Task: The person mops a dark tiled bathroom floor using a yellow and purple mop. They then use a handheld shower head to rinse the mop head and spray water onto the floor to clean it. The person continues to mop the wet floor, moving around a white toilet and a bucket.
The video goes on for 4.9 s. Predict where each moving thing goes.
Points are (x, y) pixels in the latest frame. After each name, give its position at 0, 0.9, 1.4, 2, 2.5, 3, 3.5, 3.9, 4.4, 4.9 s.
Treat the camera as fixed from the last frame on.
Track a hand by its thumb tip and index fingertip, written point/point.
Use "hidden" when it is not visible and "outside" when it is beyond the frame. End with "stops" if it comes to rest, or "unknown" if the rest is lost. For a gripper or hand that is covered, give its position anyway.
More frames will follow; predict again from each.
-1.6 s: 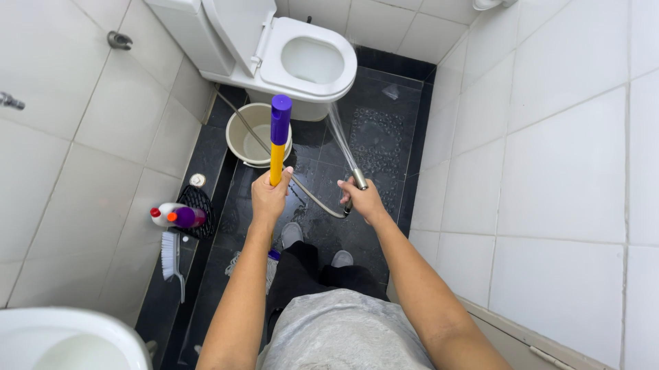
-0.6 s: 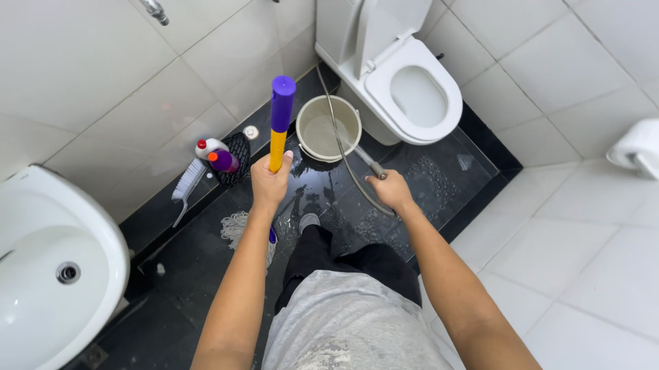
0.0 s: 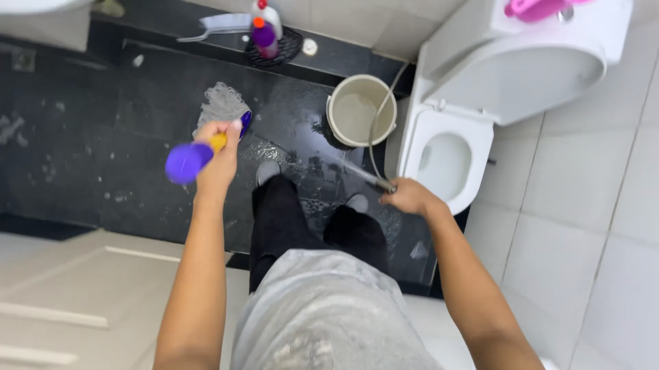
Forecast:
yellow and purple string mop: (218, 142) (277, 249) (320, 260) (348, 265) (346, 258) (343, 256) (345, 257) (345, 253) (347, 251) (343, 259)
metal handheld sprayer with hose: (388, 187) (417, 219) (419, 262) hidden hidden (406, 259) (401, 267) (407, 262) (415, 255) (423, 248)
left hand: (240, 125)/(236, 137) (294, 259)/(288, 256) (339, 264)/(334, 260) (389, 265)/(384, 262) (405, 258)/(401, 257) (407, 257)/(403, 256) (406, 259)/(402, 260) (408, 256)/(403, 256) (411, 254)/(406, 255) (398, 262)/(395, 263)
right hand: (383, 203)/(387, 197) (422, 227)/(422, 221) (424, 266)/(424, 260) (419, 269)/(416, 263) (412, 260)/(407, 257) (409, 259)/(406, 257) (397, 262)/(390, 259) (414, 265)/(399, 246) (422, 272)/(408, 257) (425, 257)/(425, 246)

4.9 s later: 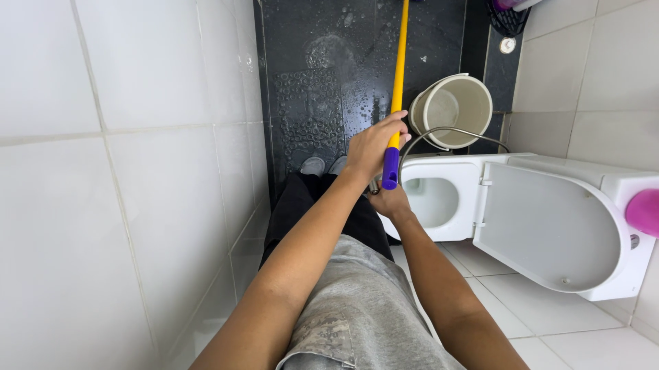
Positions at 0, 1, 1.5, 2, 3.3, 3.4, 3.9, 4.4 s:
metal handheld sprayer with hose: (374, 188) hidden hidden (346, 177) (333, 184) (334, 183) hidden hidden
right hand: (368, 192)/(374, 191) (354, 207)/(360, 204) (354, 192)/(361, 189) (344, 176)/(350, 162) (333, 191)/(340, 188) (333, 191)/(341, 187) (338, 186)/(347, 181) (339, 180)/(348, 173)

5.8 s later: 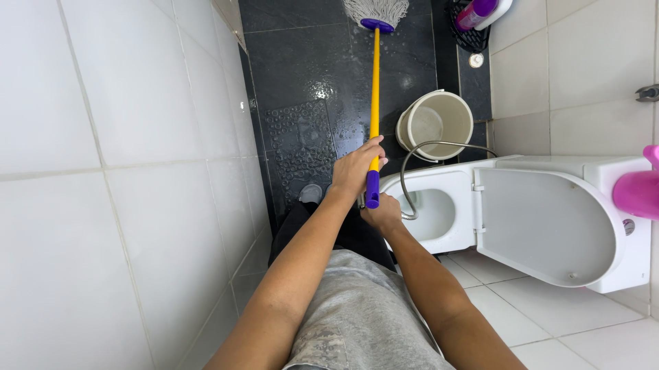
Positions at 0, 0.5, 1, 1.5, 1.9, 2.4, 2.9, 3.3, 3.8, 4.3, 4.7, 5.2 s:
yellow and purple string mop: (375, 99) (299, 72) (224, 111) (238, 163) (236, 172) (237, 172) (237, 174) (233, 177) (238, 174) stops
metal handheld sprayer with hose: (364, 202) (379, 209) (385, 212) (361, 216) (359, 203) (348, 198) (343, 202) (349, 202) (374, 214) (364, 193) (355, 196) (347, 176)
left hand: (385, 160)/(379, 157) (268, 90)/(273, 96) (96, 60)/(119, 93) (239, 137)/(241, 163) (241, 148)/(243, 172) (247, 149)/(248, 174) (245, 152)/(246, 176) (242, 154)/(243, 178) (246, 152)/(247, 176) stops
right hand: (368, 208)/(373, 207) (377, 213)/(378, 213) (383, 214)/(383, 215) (361, 222)/(364, 221) (357, 207)/(360, 206) (350, 201)/(351, 200) (343, 205)/(345, 204) (351, 205)/(352, 204) (380, 218)/(378, 216) (369, 199)/(369, 197) (360, 198)/(361, 198) (350, 180)/(352, 180)

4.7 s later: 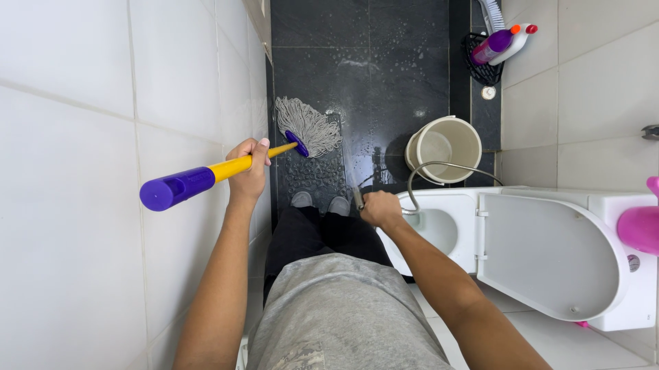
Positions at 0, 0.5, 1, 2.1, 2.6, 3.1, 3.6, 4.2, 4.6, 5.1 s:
yellow and purple string mop: (253, 160) (254, 161) (260, 159) (265, 160) stops
metal handheld sprayer with hose: (361, 202) (355, 182) (346, 192) (377, 205) (394, 203) (403, 191) (408, 173) (375, 169) (361, 170) (346, 170)
left hand: (265, 140)/(262, 163) (268, 141)/(264, 163) (274, 139)/(270, 161) (279, 142)/(273, 163) (281, 140)/(275, 162) stops
right hand: (366, 205)/(366, 205) (358, 185)/(360, 186) (350, 197)/(349, 194) (379, 207)/(381, 208) (395, 202)/(397, 208) (403, 193)/(405, 196) (411, 180)/(411, 179) (377, 172)/(380, 173) (361, 172)/(366, 174) (346, 170)/(352, 173)

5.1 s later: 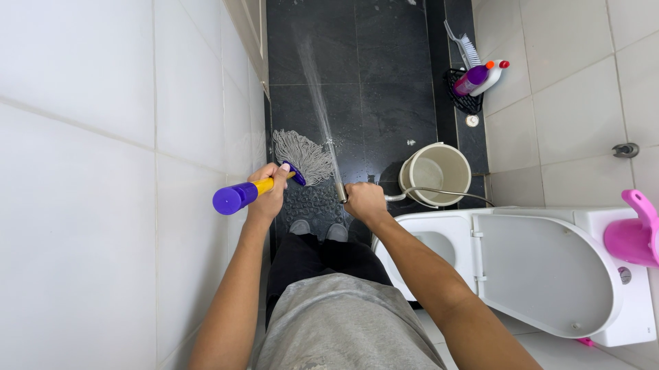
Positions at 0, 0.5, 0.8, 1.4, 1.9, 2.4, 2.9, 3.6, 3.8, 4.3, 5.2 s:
yellow and purple string mop: (273, 183) (273, 184) (273, 185) (275, 184) (278, 184) (286, 183) (288, 183) stops
metal handheld sprayer with hose: (344, 193) (341, 180) (339, 180) (336, 179) (368, 179) (366, 221) (363, 239) (391, 220) (386, 211) (347, 219) (359, 208)
left hand: (286, 165)/(281, 184) (288, 166)/(283, 185) (288, 167)/(282, 186) (290, 167)/(285, 186) (294, 167)/(288, 185) (303, 166)/(296, 185) (305, 166)/(297, 185) (305, 167)/(297, 186) stops
right hand: (344, 193)/(350, 196) (339, 180)/(347, 183) (339, 181)/(345, 183) (335, 179)/(342, 182) (367, 177)/(370, 181) (370, 222)/(372, 223) (367, 242)/(368, 243) (397, 222)/(397, 225) (392, 216)/(393, 217) (354, 222)/(354, 222) (368, 212)/(368, 212)

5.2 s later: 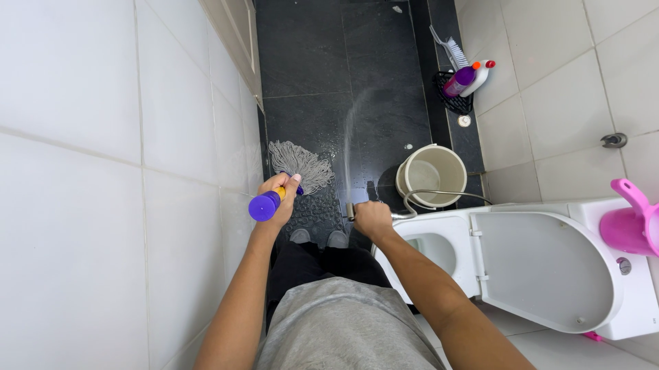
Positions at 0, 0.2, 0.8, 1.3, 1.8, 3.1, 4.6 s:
yellow and purple string mop: (281, 192) (276, 194) (320, 163) (358, 103) (378, 77) (429, 93) (400, 103)
metal handheld sprayer with hose: (353, 213) (349, 212) (419, 181) (431, 148) (441, 116) (653, 131) (650, 121)
left hand: (298, 175)/(287, 193) (295, 176)/(285, 194) (339, 157)/(332, 161) (374, 102)/(363, 109) (392, 75)/(382, 85) (445, 94)/(427, 102) (417, 99)/(403, 114)
right hand: (362, 216)/(362, 216) (357, 216)/(357, 216) (409, 181)/(417, 178) (418, 147)/(423, 149) (433, 111)/(441, 111) outside (529, 132)/(539, 128)

